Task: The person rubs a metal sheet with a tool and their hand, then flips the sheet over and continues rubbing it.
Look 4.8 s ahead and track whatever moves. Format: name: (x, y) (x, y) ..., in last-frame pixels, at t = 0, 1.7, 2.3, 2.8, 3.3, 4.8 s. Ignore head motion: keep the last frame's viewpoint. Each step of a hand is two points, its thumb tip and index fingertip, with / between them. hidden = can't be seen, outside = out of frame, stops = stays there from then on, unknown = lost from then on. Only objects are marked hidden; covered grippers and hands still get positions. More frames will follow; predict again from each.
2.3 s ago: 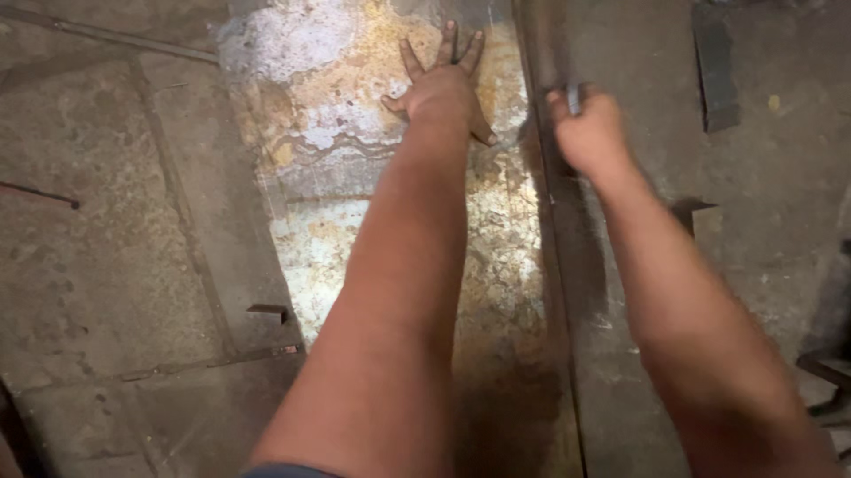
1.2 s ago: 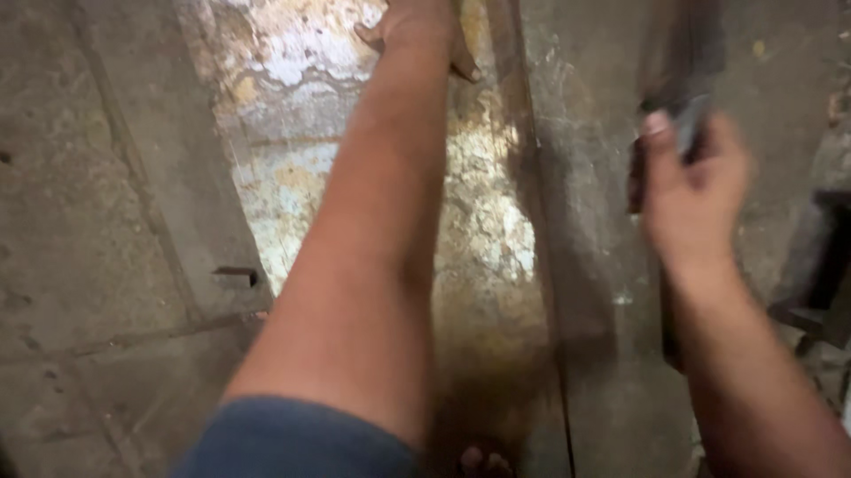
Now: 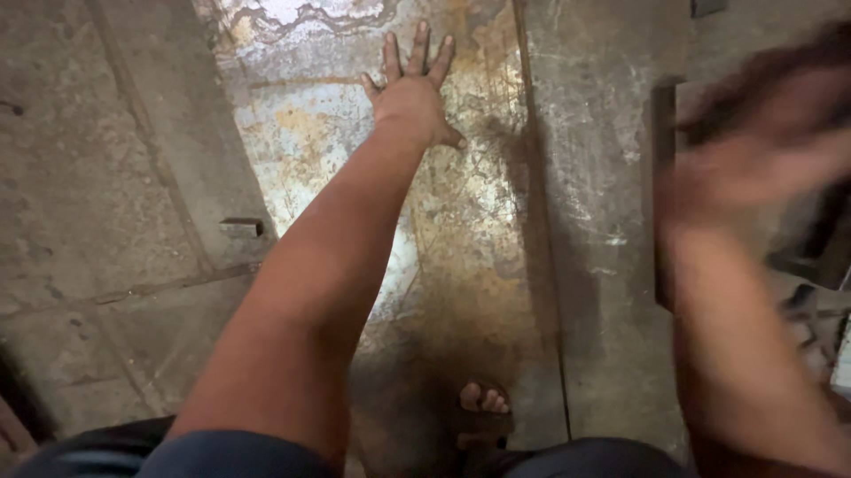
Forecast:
long curved rusty metal bar: (791, 73) (581, 148) (741, 251) (619, 240) (556, 214) (773, 201)
left hand: (460, 151)/(450, 35) (440, 204)/(423, 84) (439, 262)/(390, 179) (435, 261)/(390, 178) (429, 249)/(388, 173) (434, 65)/(421, 76)
right hand: (795, 135)/(751, 99) (599, 243)/(629, 236) (655, 315)/(647, 327) (602, 327)/(610, 340) (575, 304)/(593, 310) (736, 249)/(728, 245)

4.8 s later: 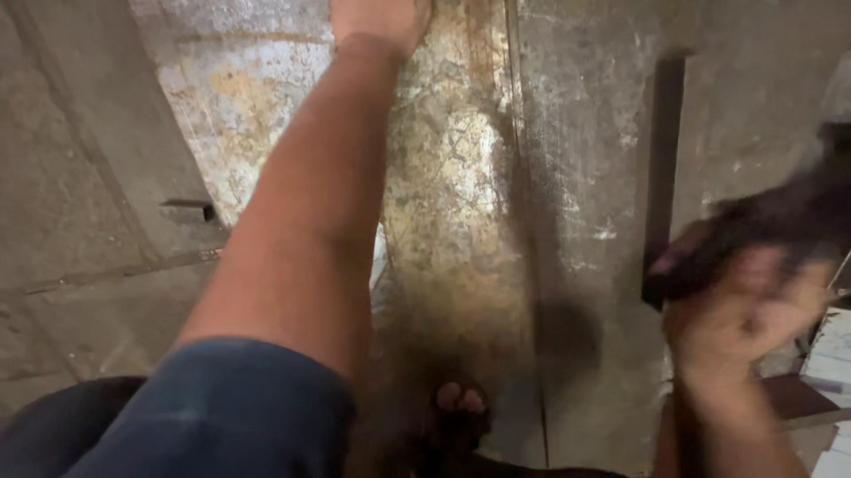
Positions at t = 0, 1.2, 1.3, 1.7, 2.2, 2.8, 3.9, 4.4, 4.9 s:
long curved rusty metal bar: (791, 219) outside outside outside outside (500, 34) (512, 68) outside outside
left hand: outside/(403, 3) outside outside outside outside outside outside (461, 7)/outside (458, 11)/outside
right hand: (740, 270)/(728, 256) (508, 109)/(523, 109) (534, 83)/(547, 84) outside outside (484, 156)/(502, 162) (499, 193)/(517, 193) outside outside

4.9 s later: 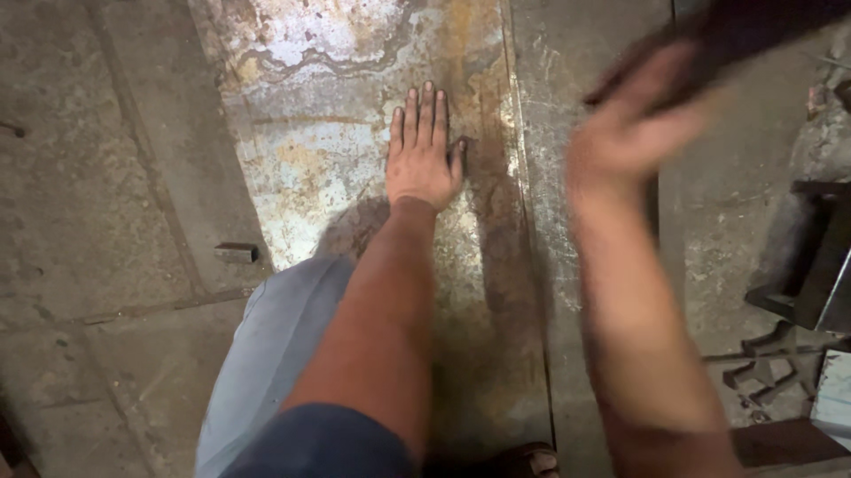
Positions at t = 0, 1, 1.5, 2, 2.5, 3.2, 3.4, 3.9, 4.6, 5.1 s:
long curved rusty metal bar: (745, 29) (519, 57) (705, 122) (598, 120) (719, 168) (575, 96) (568, 223) outside (692, 156) (548, 86)
left hand: (461, 141)/(439, 89) (450, 147)/(432, 98) (447, 154)/(429, 105) (443, 150)/(421, 103) (437, 136)/(409, 91) (434, 138)/(407, 94) (430, 137)/(401, 94) (470, 193)/(439, 145) (476, 195)/(450, 148) (473, 199)/(451, 152)
right hand: (609, 77)/(658, 43) (539, 108)/(570, 103) (651, 181)/(647, 186) (565, 188)/(590, 172) (661, 250)/(667, 241) (566, 179)/(581, 182) (557, 302)/(553, 301) (734, 311)/(759, 283) (640, 258)/(653, 252) (567, 166)/(594, 159)

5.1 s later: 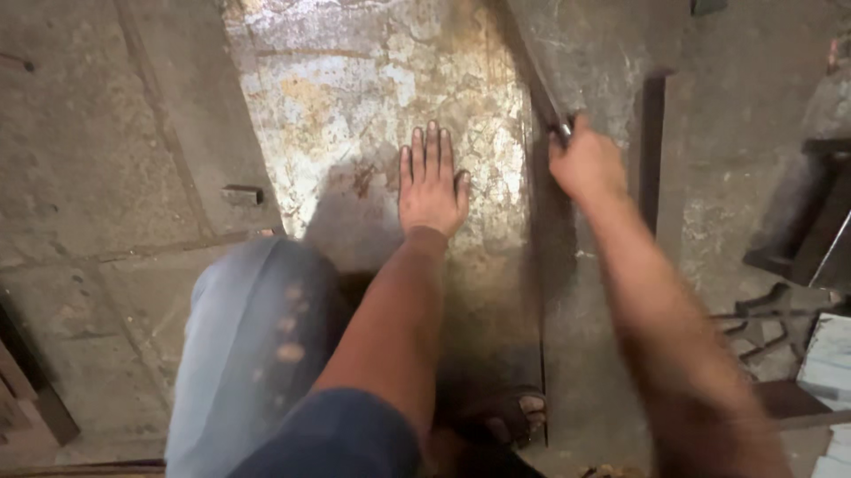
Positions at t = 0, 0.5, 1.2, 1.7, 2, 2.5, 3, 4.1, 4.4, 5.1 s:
long curved rusty metal bar: (529, 64) (576, 197) (569, 226) (581, 206) (589, 180) (737, 204) (600, 175) (807, 243) (667, 138) (604, 279)
left hand: (462, 177)/(439, 133) (462, 178)/(441, 120) (417, 390)/(388, 332) (426, 391)/(395, 318) (441, 355)/(401, 296) (476, 302)/(432, 232) (469, 318)/(439, 233) (468, 319)/(435, 231) (467, 319)/(435, 232) (478, 310)/(439, 226)
right hand: (550, 141)/(578, 133) (580, 279)/(589, 273) (556, 303)/(568, 303) (565, 288)/(576, 290) (574, 271)/(587, 270) (701, 257)/(696, 263) (591, 246)/(606, 251) (785, 283)/(762, 265) (648, 176)/(693, 163) (627, 373)/(642, 356)

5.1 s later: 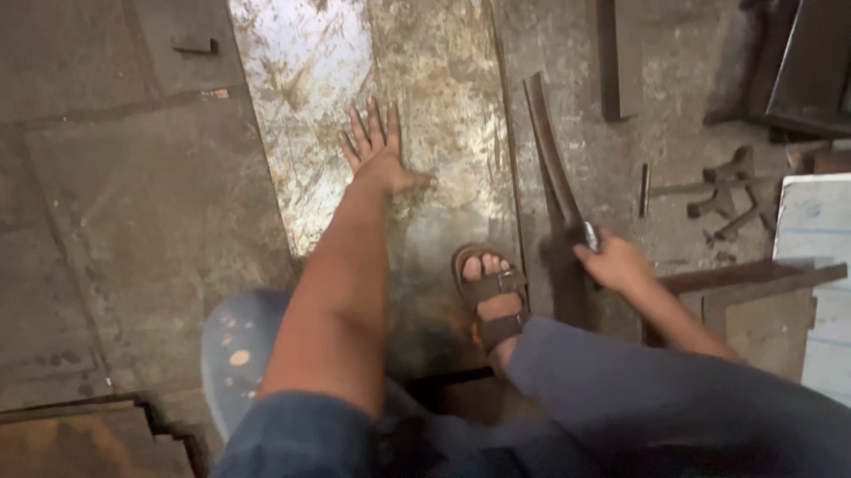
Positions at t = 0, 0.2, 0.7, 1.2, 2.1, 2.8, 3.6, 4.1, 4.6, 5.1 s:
long curved rusty metal bar: (553, 162) (578, 220) (621, 245) (636, 239) (552, 208) (567, 200) (542, 319) outside (517, 355) outside
left hand: (434, 187)/(389, 103) (428, 189)/(386, 101) (434, 178)/(385, 89) (432, 165)/(386, 89) (472, 267)/(443, 227) (481, 262)/(449, 219) (466, 271)/(446, 233) (432, 281)/(420, 246) (423, 278)/(406, 247) (429, 270)/(402, 241)
right hand: (580, 247)/(594, 235) (619, 294)/(634, 288) (682, 314)/(707, 303) (678, 294)/(698, 290) (572, 301)/(566, 307) (563, 269)/(569, 289) (529, 388)/(545, 384) (680, 441)/(663, 426) (526, 453)/(542, 451) outside/(667, 445)

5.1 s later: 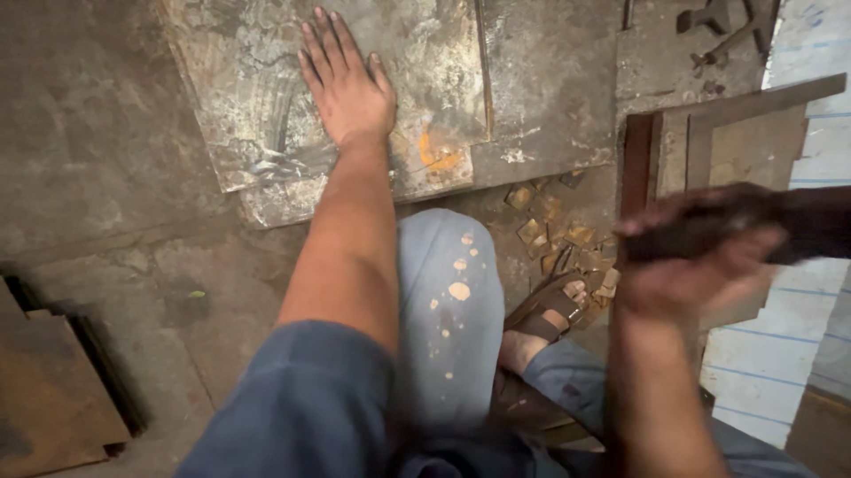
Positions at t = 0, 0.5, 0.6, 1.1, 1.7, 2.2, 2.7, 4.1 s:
long curved rusty metal bar: (785, 223) (504, 172) (529, 158) (484, 68) (732, 20) (600, 19) outside outside
left hand: (371, 58)/(330, 15) (374, 57)/(331, 11) (376, 59)/(329, 17) (373, 50)/(343, 2) (376, 49)/(343, 4) (379, 53)/(345, 5) (378, 44)/outside (391, 42)/outside
right hand: (700, 235)/(658, 212) (494, 270)/(504, 268) (514, 264)/(516, 270) (500, 154)/(507, 168) (647, 110)/(601, 129) (550, 115)/(540, 135) (552, 16)/(545, 39) outside/(557, 2)

